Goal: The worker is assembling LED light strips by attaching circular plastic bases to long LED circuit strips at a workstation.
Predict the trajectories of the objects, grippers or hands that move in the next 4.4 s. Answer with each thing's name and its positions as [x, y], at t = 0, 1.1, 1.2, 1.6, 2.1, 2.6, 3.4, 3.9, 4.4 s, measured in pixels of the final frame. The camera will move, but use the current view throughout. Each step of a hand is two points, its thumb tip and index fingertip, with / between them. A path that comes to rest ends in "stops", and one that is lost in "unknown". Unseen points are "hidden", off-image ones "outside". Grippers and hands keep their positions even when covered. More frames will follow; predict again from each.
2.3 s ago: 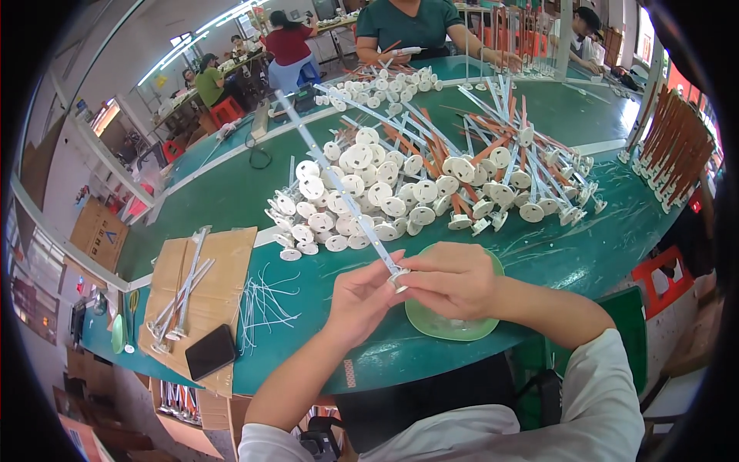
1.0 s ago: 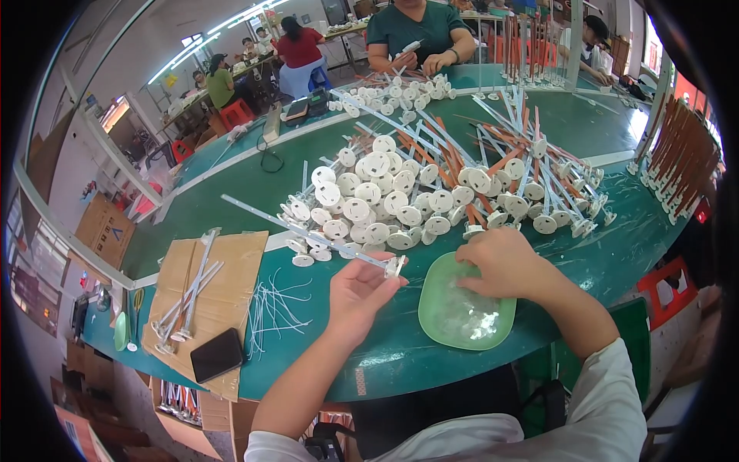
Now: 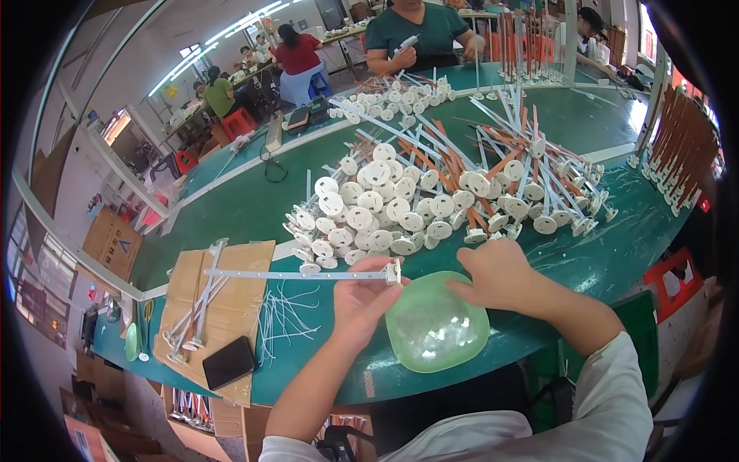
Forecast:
LED strip with round white base: [306, 275] [315, 271] [317, 271] [311, 273] [318, 286] [335, 290] [343, 288] [331, 288] [331, 297]
left hand: [400, 291]/[390, 258] [408, 299]/[399, 269] [408, 298]/[398, 268] [404, 293]/[393, 263] [406, 307]/[400, 267] [418, 321]/[418, 278] [426, 339]/[434, 301] [421, 324]/[423, 287] [424, 320]/[422, 281]
right hand: [466, 288]/[477, 276] [443, 330]/[437, 324] [444, 333]/[440, 328] [441, 328]/[437, 323] [429, 266]/[426, 260] [431, 267]/[428, 258] [434, 289]/[425, 281] [437, 280]/[433, 275] [434, 280]/[433, 276]

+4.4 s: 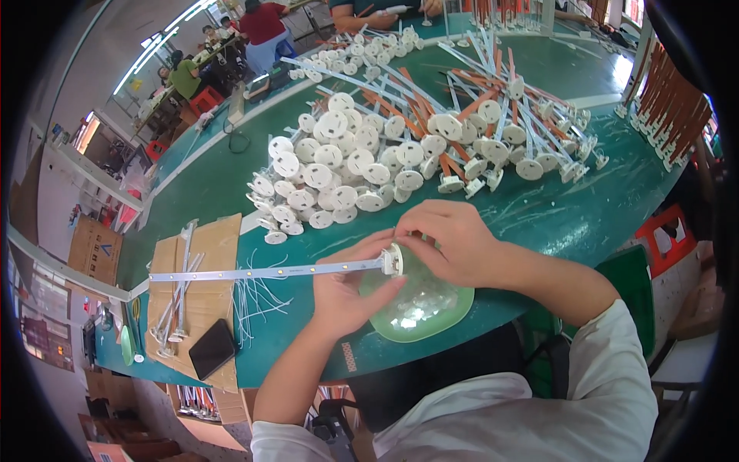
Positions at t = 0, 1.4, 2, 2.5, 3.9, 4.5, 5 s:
LED strip with round white base: [279, 271] [244, 222] [162, 290] stops
LED strip with round white base: hidden hidden hidden hidden [417, 96] [417, 94] [428, 140]
left hand: [401, 284]/[393, 241] [345, 248]/[336, 216] [161, 325]/[152, 327] [310, 214]/[309, 235] [351, 236]/[339, 254] [375, 226]/[367, 229] [375, 244]/[369, 248]
right hand: [407, 239]/[405, 235] [396, 258]/[389, 246] [406, 236]/[404, 234] [412, 198]/[406, 192] [405, 94]/[419, 95] [418, 135]/[422, 126] [440, 180]/[440, 169]

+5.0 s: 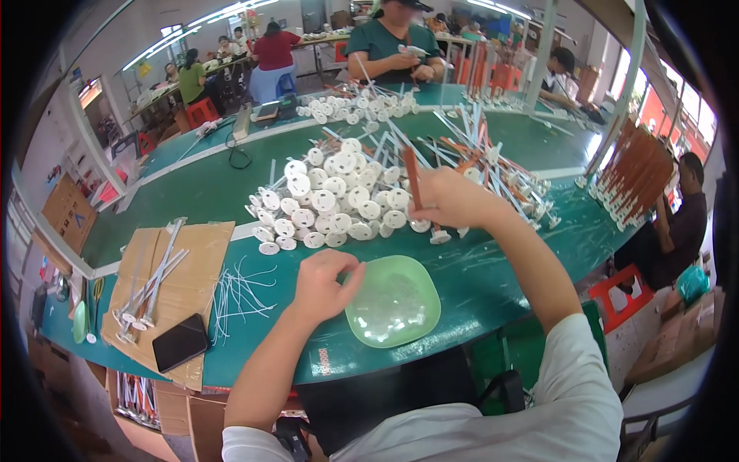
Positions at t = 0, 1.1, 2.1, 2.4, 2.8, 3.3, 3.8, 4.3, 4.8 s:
LED strip with round white base: [415, 188] [340, 186] [318, 195] [282, 206] [275, 215] [272, 223] [291, 270] [312, 268] [319, 260]
left hand: [359, 266]/[354, 269] [365, 266]/[380, 248] [367, 294]/[373, 265] [360, 282]/[359, 256] [359, 278]/[356, 251] [359, 279]/[353, 249] [356, 291]/[344, 251] stops
right hand: [419, 222]/[420, 213] [380, 278]/[378, 264] [387, 281]/[382, 272] [382, 272]/[381, 254] [390, 331]/[380, 320] [390, 315]/[383, 312] [382, 275]/[380, 268] [380, 277]/[380, 269] [377, 287]/[373, 280]

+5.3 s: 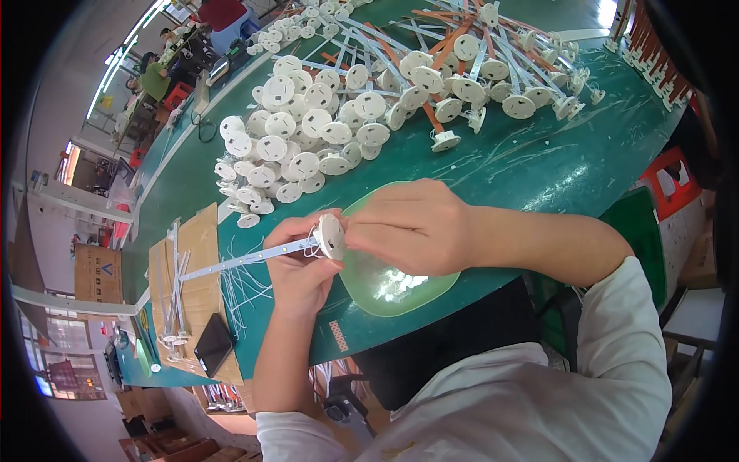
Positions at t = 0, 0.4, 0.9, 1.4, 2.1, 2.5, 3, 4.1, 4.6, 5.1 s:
LED strip with round white base: [261, 255] [254, 255] [244, 248] [179, 217] [157, 301] [157, 301] [157, 301] hidden hidden hidden
LED strip with round white base: hidden hidden hidden hidden hidden [381, 63] [387, 99] [273, 147] [257, 145] [222, 209]
left hand: [339, 272]/[315, 218] [346, 274]/[326, 229] [335, 279]/[315, 231] [279, 235]/[274, 197] [157, 286]/[144, 285] [306, 178]/[307, 180] [328, 194]/[336, 197] [345, 229]/[354, 191] [333, 234]/[346, 205] [335, 206]/[317, 173]
right hand: [370, 242]/[358, 232] [373, 256]/[357, 240] [374, 257]/[354, 248] [365, 235]/[344, 224] [364, 236]/[353, 229] [401, 90]/[388, 83] [407, 154]/[392, 119] [366, 214]/[350, 204] [363, 224]/[342, 208] [397, 263]/[375, 248]

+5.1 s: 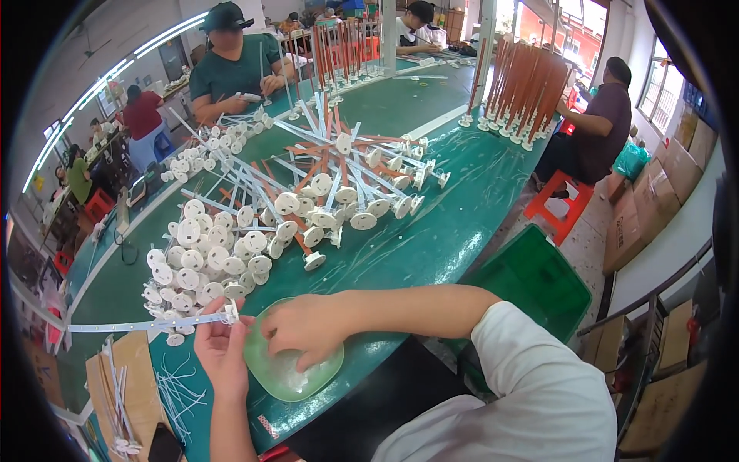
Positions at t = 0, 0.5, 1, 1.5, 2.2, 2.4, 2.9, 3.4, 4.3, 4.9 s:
LED strip with round white base: [156, 325] [154, 324] [173, 326] [174, 328] [194, 332] [198, 334] [195, 340] [186, 341] [208, 354] [197, 344]
left hand: [240, 322]/[223, 297] [241, 324]/[226, 300] [222, 338]/[214, 306] [215, 338]/[211, 305] [206, 338]/[203, 301] [213, 336]/[210, 300] [193, 340]/[198, 300] [190, 332]/[192, 295] [237, 346]/[219, 304] [241, 340]/[225, 305]
right hand: [298, 360]/[279, 352] [285, 358]/[284, 355] [259, 338]/[258, 333] [260, 344]/[258, 339] [261, 328]/[257, 321] [272, 328]/[266, 327] [260, 339]/[259, 336] [259, 320]/[255, 320] [259, 328]/[253, 324] [262, 329]/[252, 324]

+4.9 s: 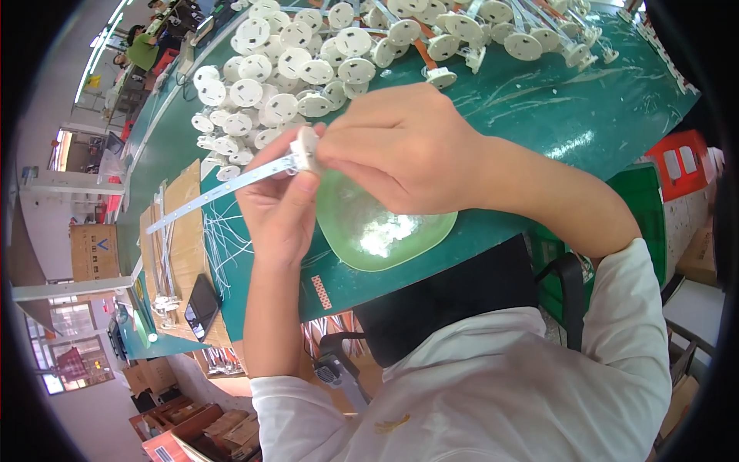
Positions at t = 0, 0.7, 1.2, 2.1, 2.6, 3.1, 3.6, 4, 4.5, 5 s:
LED strip with round white base: [231, 186] [159, 270] [158, 260] [156, 242] stops
LED strip with round white base: hidden hidden hidden outside outside outside [265, 18] [241, 62] [259, 59] [189, 175]
left hand: [309, 177]/[294, 125] [161, 270]/[148, 276] [153, 197]/[155, 208] [325, 129]/[318, 143] [327, 131]/[320, 144] [331, 134]/[326, 136] [336, 151]/[364, 132] [317, 140]/[327, 104] [313, 146]/[334, 117] [296, 131]/[275, 98]
right hand: [346, 163]/[331, 155] [363, 137]/[357, 134] [356, 140]/[351, 134] outside outside outside [304, 94]/[320, 69] [345, 134]/[329, 126] [343, 142]/[331, 130] [406, 216]/[374, 204]

